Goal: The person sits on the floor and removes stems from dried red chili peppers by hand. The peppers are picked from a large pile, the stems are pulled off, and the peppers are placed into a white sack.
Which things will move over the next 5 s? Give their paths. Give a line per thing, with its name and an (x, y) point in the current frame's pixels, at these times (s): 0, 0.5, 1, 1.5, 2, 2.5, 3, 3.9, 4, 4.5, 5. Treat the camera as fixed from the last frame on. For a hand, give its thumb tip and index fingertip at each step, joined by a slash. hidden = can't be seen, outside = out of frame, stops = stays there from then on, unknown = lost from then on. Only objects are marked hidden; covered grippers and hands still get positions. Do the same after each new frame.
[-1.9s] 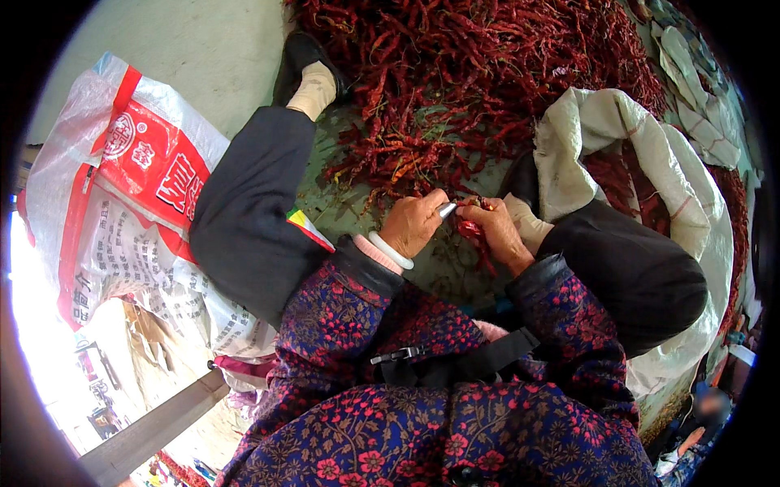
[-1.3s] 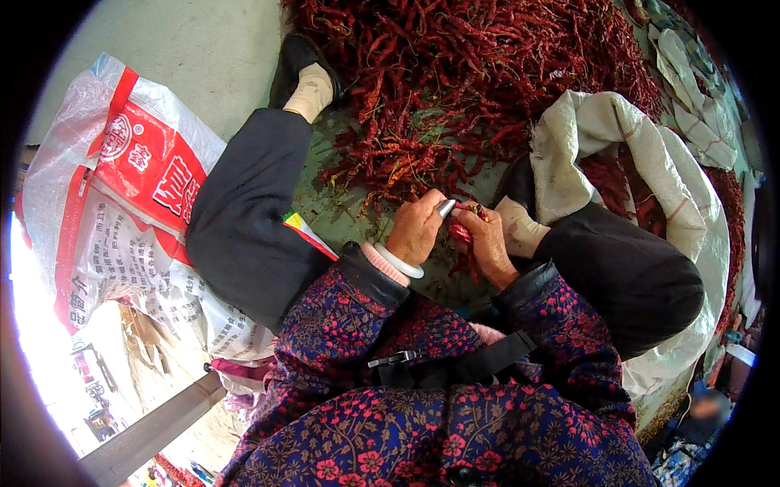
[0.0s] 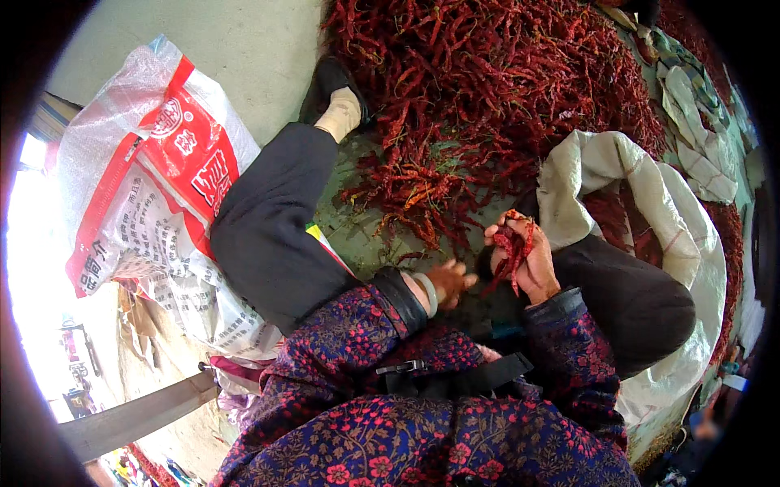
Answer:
bunch of dried red chili peppers: (511, 251) (498, 253) (499, 247) (499, 246) (488, 221) (493, 230) (504, 234) (501, 235) (501, 235) (502, 231) (490, 254)
small cluster of dried red chilies: hidden hidden (411, 121) (411, 149) (465, 183) (458, 162) (460, 180) hidden hidden hidden hidden
left hand: (455, 288)/(468, 278) (441, 184)/(442, 173) (407, 133)/(408, 123) (414, 162)/(417, 148) (462, 198)/(474, 181) (461, 181)/(467, 167) (453, 182)/(465, 164) (469, 216)/(488, 187) (468, 217)/(489, 186) (452, 203)/(481, 175) (456, 223)/(470, 200)
right hand: (513, 222)/(504, 221) (491, 231)/(491, 232) (494, 222)/(493, 226) (492, 218)/(491, 221) (472, 214)/(477, 208) (488, 198)/(490, 198) (496, 201)/(488, 204) (488, 210)/(488, 208) (489, 208)/(488, 206) (489, 210)/(488, 209) (472, 246)/(473, 243)

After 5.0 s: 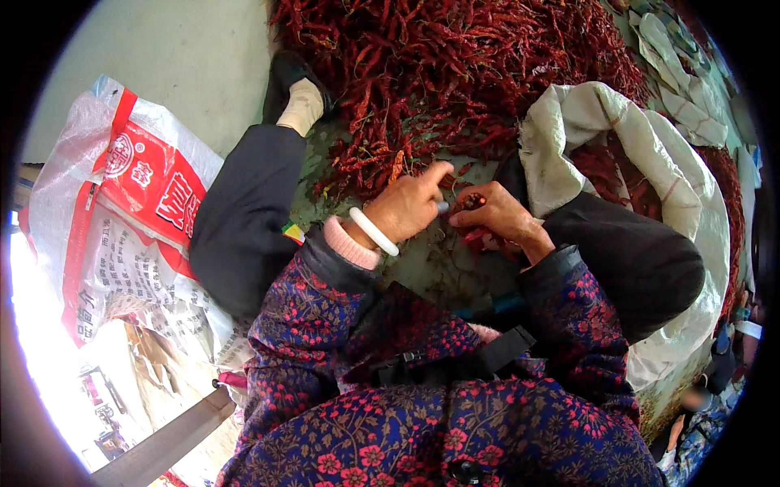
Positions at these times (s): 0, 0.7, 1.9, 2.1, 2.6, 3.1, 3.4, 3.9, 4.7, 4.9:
bunch of dried red chili peppers: (477, 226) (478, 223) (456, 214) (455, 214) (470, 217) (468, 220) (465, 220) (465, 216) (486, 225) (494, 222)
left hand: (436, 200)/(447, 173) (430, 199)/(446, 194) (435, 196)/(440, 193) (434, 194)/(445, 191) (428, 200)/(448, 199) (435, 205)/(442, 205) (434, 198)/(441, 194) (433, 200)/(448, 193) (412, 219)/(437, 201) (446, 275)/(466, 261)
right hand: (457, 221)/(458, 217) (453, 225)/(453, 209) (447, 213)/(456, 206) (448, 213)/(455, 206) (449, 220)/(452, 208) (449, 225)/(453, 212) (449, 220)/(453, 210) (459, 213)/(467, 207) (468, 202)/(470, 199) (476, 198)/(477, 197)

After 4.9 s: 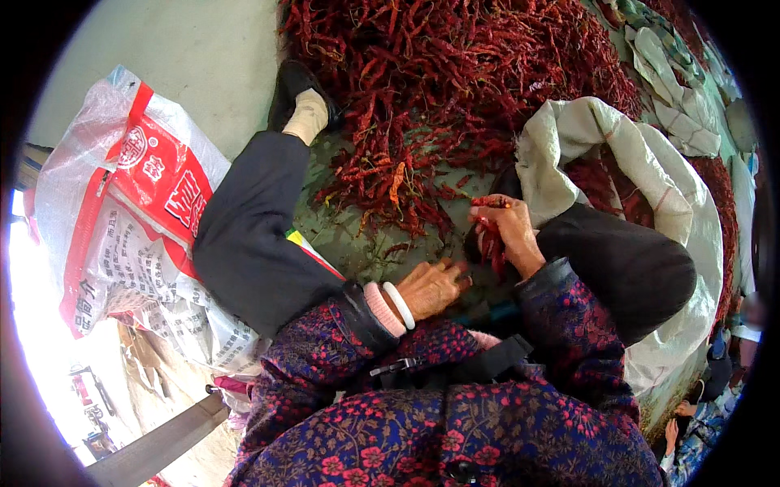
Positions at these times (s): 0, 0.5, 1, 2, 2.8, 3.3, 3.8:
bunch of dried red chili peppers: (490, 231) (469, 242) (471, 253) (462, 242) (465, 242) (490, 271) (502, 267)
left hand: (443, 283)/(463, 269) (429, 242)/(438, 225) (436, 242)/(444, 238) (441, 238)/(444, 235) (447, 247)/(442, 246) (431, 228)/(435, 223) (412, 244)/(419, 235)
right hand: (473, 208)/(474, 207) (452, 239)/(452, 235) (455, 235)/(451, 239) (456, 241)/(464, 238) (464, 253)/(462, 249) (473, 242)/(476, 248) (494, 241)/(502, 242)

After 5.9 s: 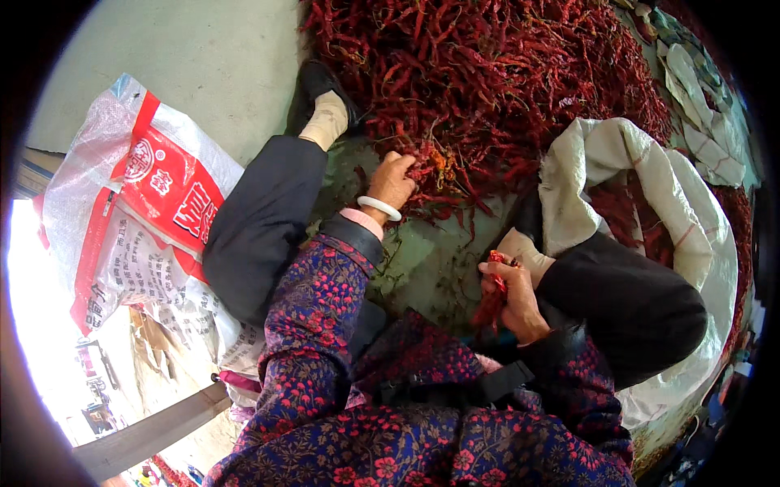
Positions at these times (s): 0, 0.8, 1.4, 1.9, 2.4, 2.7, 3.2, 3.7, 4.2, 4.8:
bunch of dried red chili peppers: (494, 292) (476, 253) (473, 233) (470, 244) (467, 240) (459, 254) (464, 262) (455, 256) (489, 269) (475, 256)
left hand: (407, 180)/(412, 161) (423, 228)/(424, 204) (418, 233)/(428, 217) (414, 222)/(425, 214) (430, 239)/(443, 226) (426, 246)/(439, 229) (431, 258)/(430, 255) (434, 252)/(431, 256) (445, 282)/(453, 274) (411, 226)/(422, 220)
right hand: (485, 266)/(497, 269) (474, 220)/(476, 223) (473, 206)/(473, 205) (463, 216)/(461, 214) (463, 217)/(460, 207) (447, 242)/(446, 234) (449, 254)/(449, 252) (448, 257)/(453, 251) (477, 247)/(482, 243) (465, 254)/(469, 242)

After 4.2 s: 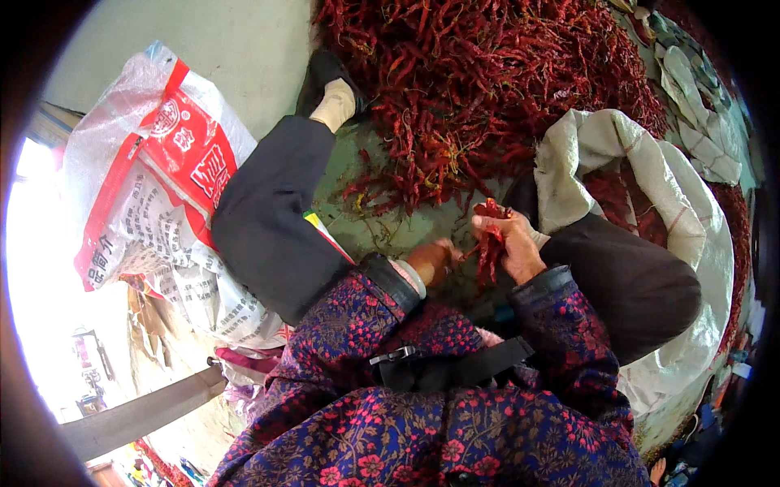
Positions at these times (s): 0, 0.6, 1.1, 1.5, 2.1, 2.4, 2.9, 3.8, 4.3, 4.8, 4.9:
bunch of dried red chili peppers: (489, 241) (476, 231) (446, 235) (469, 229) (476, 227) (487, 218) (482, 211) (472, 226) (469, 237) (465, 228) (465, 228)
dried red chili with curved stem: hidden hidden hidden (412, 165) (433, 159) (426, 146) (476, 183) hidden hidden hidden hidden
left hand: (446, 262)/(453, 255) (415, 204)/(425, 200) (418, 232)/(430, 227) (408, 168)/(397, 166) (415, 172)/(416, 163) (407, 170)/(412, 163) (430, 203)/(444, 196) (431, 213)/(451, 197) (428, 223)/(441, 213) stops
right hand: (477, 220)/(482, 216) (466, 228)/(470, 217) (449, 229)/(446, 215) (464, 206)/(464, 208) (473, 198)/(473, 203) (485, 186)/(484, 188) (477, 184)/(480, 179) (457, 217)/(457, 216) (451, 220)/(453, 221) stops

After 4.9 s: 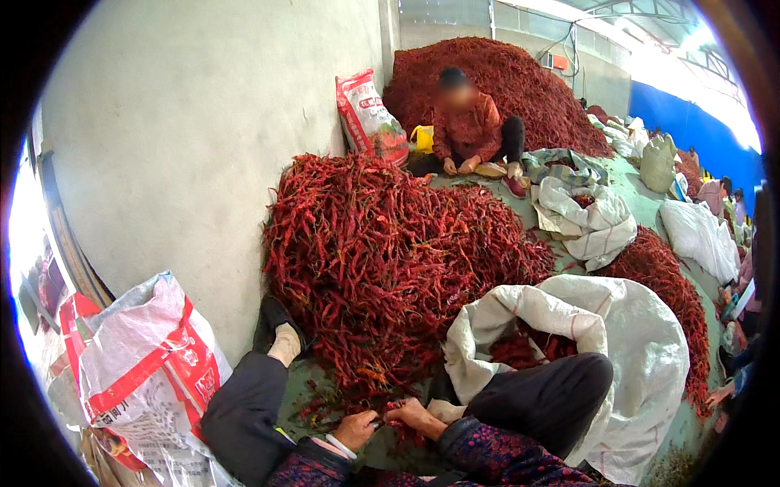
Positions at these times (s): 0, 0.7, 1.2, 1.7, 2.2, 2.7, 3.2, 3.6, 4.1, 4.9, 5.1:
bunch of dried red chili peppers: (399, 421) (384, 426) (429, 399) (416, 414) (412, 418) (411, 417) (411, 421) (412, 419) stops
dried red chili pepper: hidden hidden hidden hidden (350, 372) (347, 373) (362, 383) (358, 375) (360, 378) (383, 403) (389, 405)
left hand: (373, 425)/(375, 420) (361, 411)/(357, 413) (415, 461)/(426, 448) (325, 383)/(327, 379) (345, 383)/(346, 374) (340, 382)/(344, 374) (350, 394)/(358, 394) (343, 390)/(356, 391) (346, 389)/(356, 391) (368, 404)/(382, 396) (373, 409)/(383, 400)
right hand: (385, 415)/(390, 418) (379, 426)/(385, 421) (423, 384)/(423, 378) (407, 396)/(407, 398) (402, 402)/(405, 404) (403, 403)/(403, 405) (403, 403)/(399, 405) (402, 402)/(399, 404) (403, 398)/(401, 398) (397, 407)/(396, 402) (398, 405)/(397, 404)

